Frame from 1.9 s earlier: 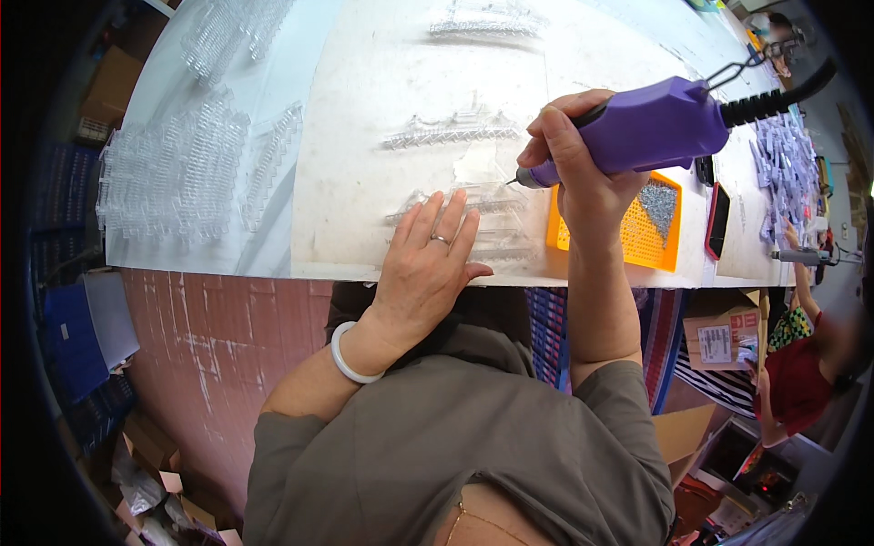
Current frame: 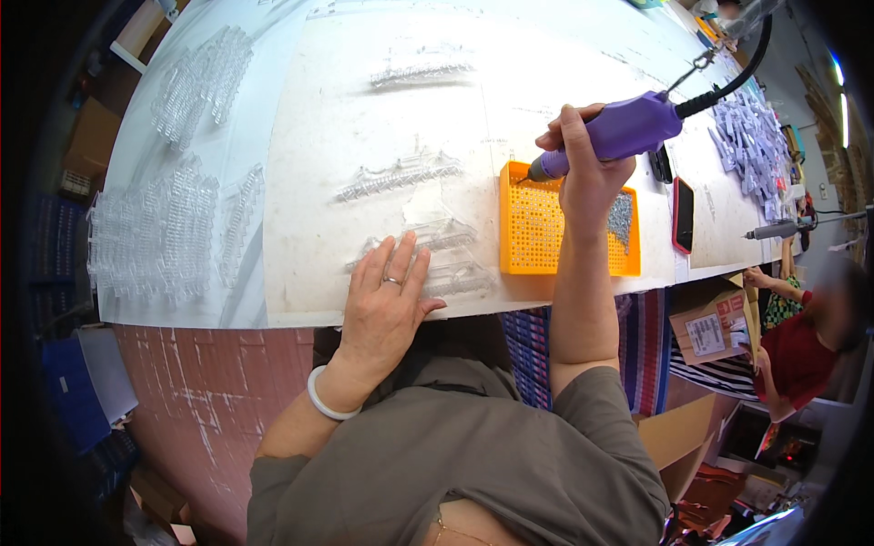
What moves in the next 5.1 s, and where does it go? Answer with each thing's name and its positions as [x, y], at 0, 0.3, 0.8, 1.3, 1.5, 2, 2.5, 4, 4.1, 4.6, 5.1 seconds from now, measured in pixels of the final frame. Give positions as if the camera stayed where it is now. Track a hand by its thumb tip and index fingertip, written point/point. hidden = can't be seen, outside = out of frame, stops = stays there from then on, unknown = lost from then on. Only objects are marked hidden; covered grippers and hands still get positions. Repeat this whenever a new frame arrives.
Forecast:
purple electric screwdriver: [617, 134] [619, 135] [545, 175] [498, 166] [495, 168] [462, 154] [601, 146] [636, 161] [643, 166] [449, 189] [430, 180]
left hand: [433, 305]/[425, 254] [432, 306]/[425, 254] [440, 307]/[426, 255] [441, 308]/[428, 254] [444, 307]/[429, 252] [441, 310]/[427, 253] [431, 305]/[422, 255] [425, 318]/[405, 258] [425, 317]/[403, 259] [437, 312]/[412, 260] [439, 311]/[411, 256]
right hand: [570, 114]/[576, 112] [567, 114]/[571, 114] [457, 163]/[472, 157] [415, 173]/[425, 161] [411, 172]/[423, 163] [375, 183]/[381, 179] [539, 114]/[547, 106] [591, 136]/[596, 135] [604, 136]/[608, 132] [352, 206]/[361, 185] [348, 198]/[355, 183]

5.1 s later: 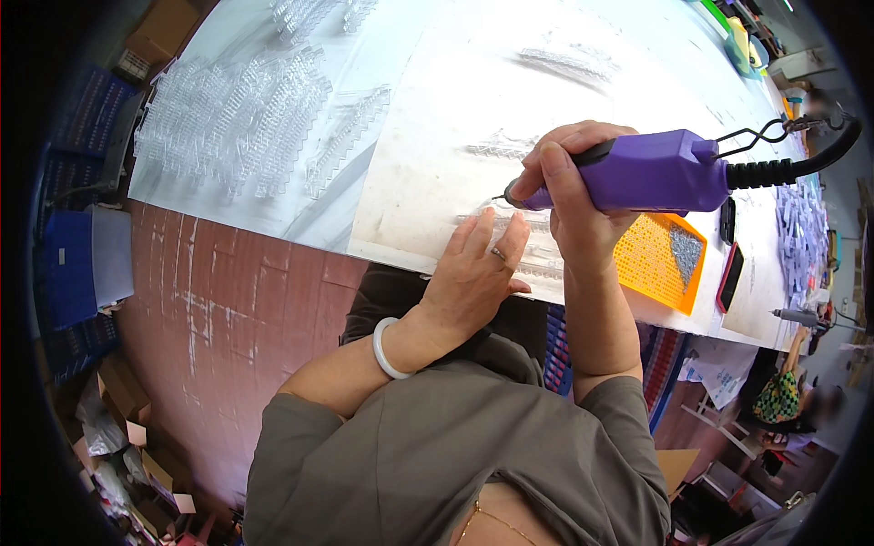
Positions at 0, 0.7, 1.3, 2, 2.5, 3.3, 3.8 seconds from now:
purple electric screwdriver: [636, 173] [596, 141] [750, 225] [745, 305] [741, 273] [735, 253] [728, 247]
clear plastic strip part: [508, 220] [508, 220] [523, 216] [521, 146] [536, 157] stops
clear plastic strip part: [522, 266] [522, 266] [522, 266] [522, 266] [522, 266] [537, 240] [539, 236]
left hand: [523, 290]/[520, 229] [522, 290]/[520, 229] [516, 248]/[524, 223] [517, 151]/[525, 132] [610, 539]/[617, 527] [515, 285]/[537, 250] [516, 278]/[540, 243]
right hand: [546, 153]/[565, 143] [496, 150]/[514, 138] [721, 187]/[732, 182] [720, 271]/[732, 271] [715, 237]/[719, 236] [710, 213]/[714, 212] [699, 211]/[706, 210]

